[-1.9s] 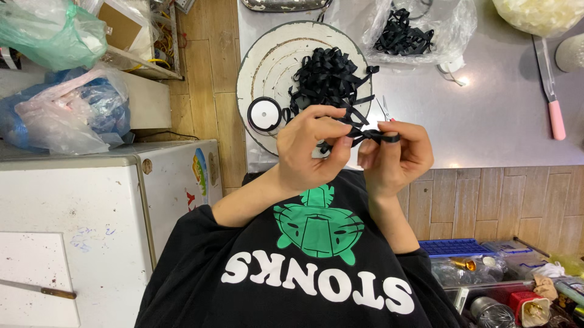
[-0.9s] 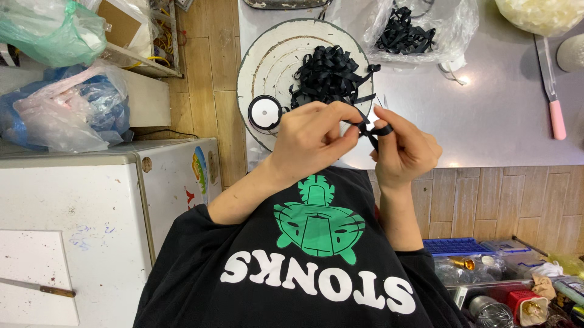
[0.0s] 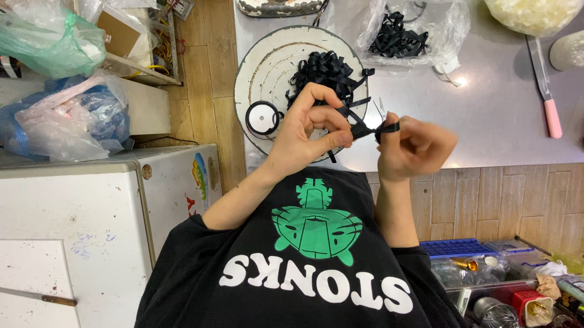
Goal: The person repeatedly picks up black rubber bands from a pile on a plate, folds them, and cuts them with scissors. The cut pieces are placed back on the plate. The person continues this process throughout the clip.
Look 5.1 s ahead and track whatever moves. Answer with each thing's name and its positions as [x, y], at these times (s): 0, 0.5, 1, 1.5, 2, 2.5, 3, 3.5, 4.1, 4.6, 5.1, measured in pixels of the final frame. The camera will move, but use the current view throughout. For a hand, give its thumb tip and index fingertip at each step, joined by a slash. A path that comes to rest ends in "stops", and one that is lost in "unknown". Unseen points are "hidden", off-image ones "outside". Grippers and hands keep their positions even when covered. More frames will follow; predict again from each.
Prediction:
red-handled scissors: [381, 111] [381, 111] [381, 111] [381, 111] [381, 111] [381, 111] [381, 111] [381, 111] [381, 111] [381, 111] [381, 128]
black ribbon bow: [372, 130] [345, 142] [333, 132] [333, 117] [334, 123] [341, 122] [343, 124] [348, 120] [340, 122] [364, 123] [341, 114]
left hand: [350, 135]/[338, 105] [334, 140]/[333, 131] [323, 127]/[321, 115] [317, 107]/[306, 109] [316, 115]/[307, 122] [325, 116]/[316, 108] [328, 115]/[318, 114] [335, 127]/[325, 102] [331, 132]/[329, 107] [346, 143]/[346, 118] [330, 128]/[326, 123]
right hand: [395, 114]/[420, 123] [361, 127]/[379, 132] [345, 127]/[359, 129] [354, 113]/[366, 131] [349, 116]/[364, 140] [353, 111]/[374, 136] [357, 116]/[372, 144] [362, 116]/[378, 126] [344, 141]/[346, 136] [372, 120]/[380, 117] [370, 130]/[386, 116]

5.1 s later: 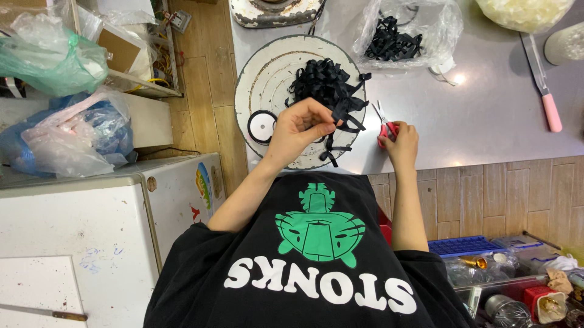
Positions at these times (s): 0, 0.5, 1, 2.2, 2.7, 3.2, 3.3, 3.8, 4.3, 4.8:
red-handled scissors: [385, 127] [388, 134] [349, 149] [379, 131] [390, 143] stops
black ribbon bow: hidden hidden hidden [315, 126] [364, 127] [349, 145] [353, 147] [357, 148] [383, 146] [373, 123]
left hand: [332, 128]/[327, 122] [330, 129]/[338, 106] [332, 139]/[342, 110] [317, 128]/[311, 104] [329, 131]/[323, 101] [341, 148]/[343, 118] [342, 145]/[344, 115] [335, 135]/[350, 120] [345, 156]/[359, 140] [358, 132]/[368, 124]
right hand: [374, 129]/[390, 113] [383, 137]/[391, 117] [354, 174]/[339, 147] [376, 117]/[381, 117] [402, 117]/[403, 121] [358, 155]/[356, 151] [368, 153]/[364, 150] [373, 161]/[375, 163] [416, 147]/[411, 150] [381, 132]/[380, 123]

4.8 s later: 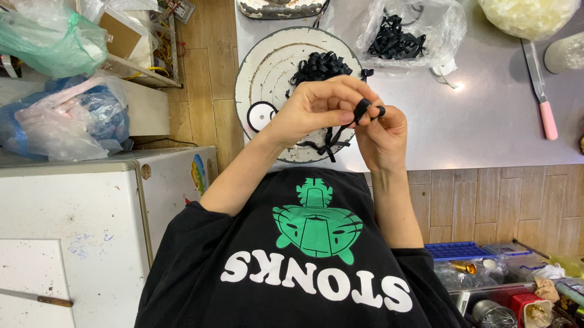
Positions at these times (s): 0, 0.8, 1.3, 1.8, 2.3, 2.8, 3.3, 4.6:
black ribbon bow: [365, 110] [362, 117] [359, 127] [357, 130] [366, 134] [358, 116] [371, 121] [384, 124]
left hand: [349, 118]/[360, 110] [352, 128]/[362, 112] [348, 137]/[362, 119] [349, 125]/[348, 102] [354, 135]/[349, 114] [333, 102]/[333, 103] [362, 136]/[357, 93] [356, 138]/[369, 93]
right hand: [374, 121]/[373, 112] [368, 116]/[363, 115] [373, 132]/[355, 125] [373, 126]/[361, 122] [368, 132]/[380, 128] [391, 130]/[399, 127] [408, 123]/[415, 125] [383, 123]/[399, 132]

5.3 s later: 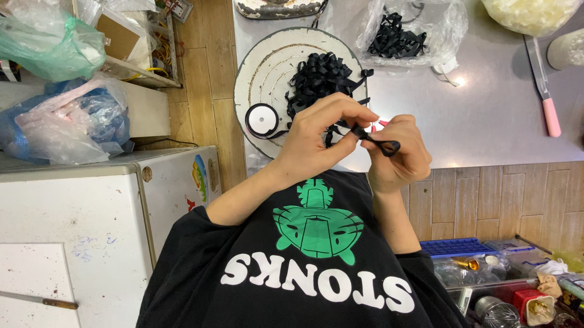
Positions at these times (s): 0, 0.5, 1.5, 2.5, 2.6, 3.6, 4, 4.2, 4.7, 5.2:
black ribbon bow: [371, 139] [371, 145] [366, 142] [363, 139] [361, 135] [372, 126] [358, 126] [360, 124] [353, 122] [355, 123]
left hand: [352, 135]/[367, 120] [354, 136]/[358, 123] [359, 141]/[357, 133] [349, 135]/[352, 126] [341, 130]/[343, 123] [346, 136]/[335, 108] [343, 127]/[356, 114] [342, 124]/[354, 109] [342, 115]/[336, 113] [340, 116]/[332, 102]
right hand: [359, 138]/[378, 136] [358, 146]/[379, 141] [376, 122]/[374, 116] [368, 125]/[366, 120] [370, 121]/[377, 114] [391, 104]/[425, 110] [367, 114]/[383, 117] [371, 113]/[385, 117] [365, 112]/[382, 118] [371, 115]/[389, 138]

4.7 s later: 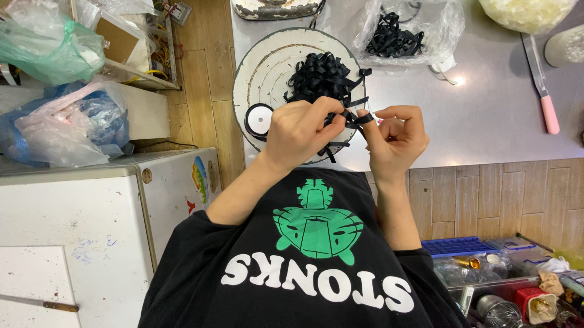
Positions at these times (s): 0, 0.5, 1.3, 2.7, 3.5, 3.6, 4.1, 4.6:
black ribbon bow: [353, 120] [355, 122] [346, 122] [364, 124] [350, 120] [355, 109] [357, 108] [343, 112]
left hand: [341, 114]/[335, 112] [340, 115]/[331, 101] [328, 116]/[321, 120] [352, 137]/[346, 111] [342, 132]/[341, 105] [343, 128]/[340, 101] [347, 129]/[334, 111] [337, 127]/[342, 110]
right hand: [365, 111]/[381, 117] [371, 113]/[389, 136] [356, 118]/[376, 136] [372, 114]/[389, 124] [351, 138]/[356, 135] [357, 123]/[365, 120] [388, 105]/[392, 92] [366, 131]/[383, 109]

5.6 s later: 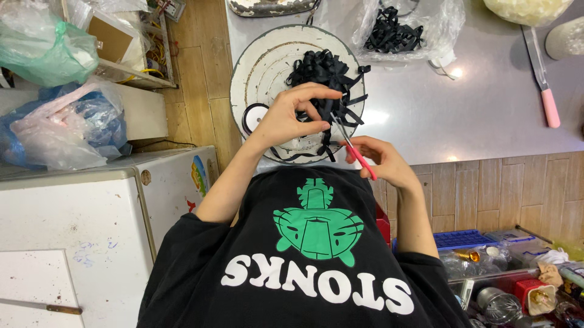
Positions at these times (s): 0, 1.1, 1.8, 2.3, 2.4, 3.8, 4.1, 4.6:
red-handled scissors: [351, 148] [393, 118] [384, 127] stops
black ribbon strip: [297, 157] [297, 157] [295, 149] [271, 132] [280, 118] [387, 140] [394, 118] [398, 103]
left hand: [324, 128]/[336, 96] [283, 112]/[274, 92] [266, 114]/[274, 112] [262, 124]/[261, 119] [255, 104]/[255, 100] [334, 127]/[351, 137] [357, 121]/[356, 131] [370, 115]/[375, 103]
right hand: [360, 176]/[345, 143] [385, 120]/[403, 109] [326, 134]/[329, 130] [285, 146]/[283, 143] [318, 132]/[313, 135] [467, 107]/[441, 125] [436, 104]/[423, 116] [402, 107]/[403, 94]

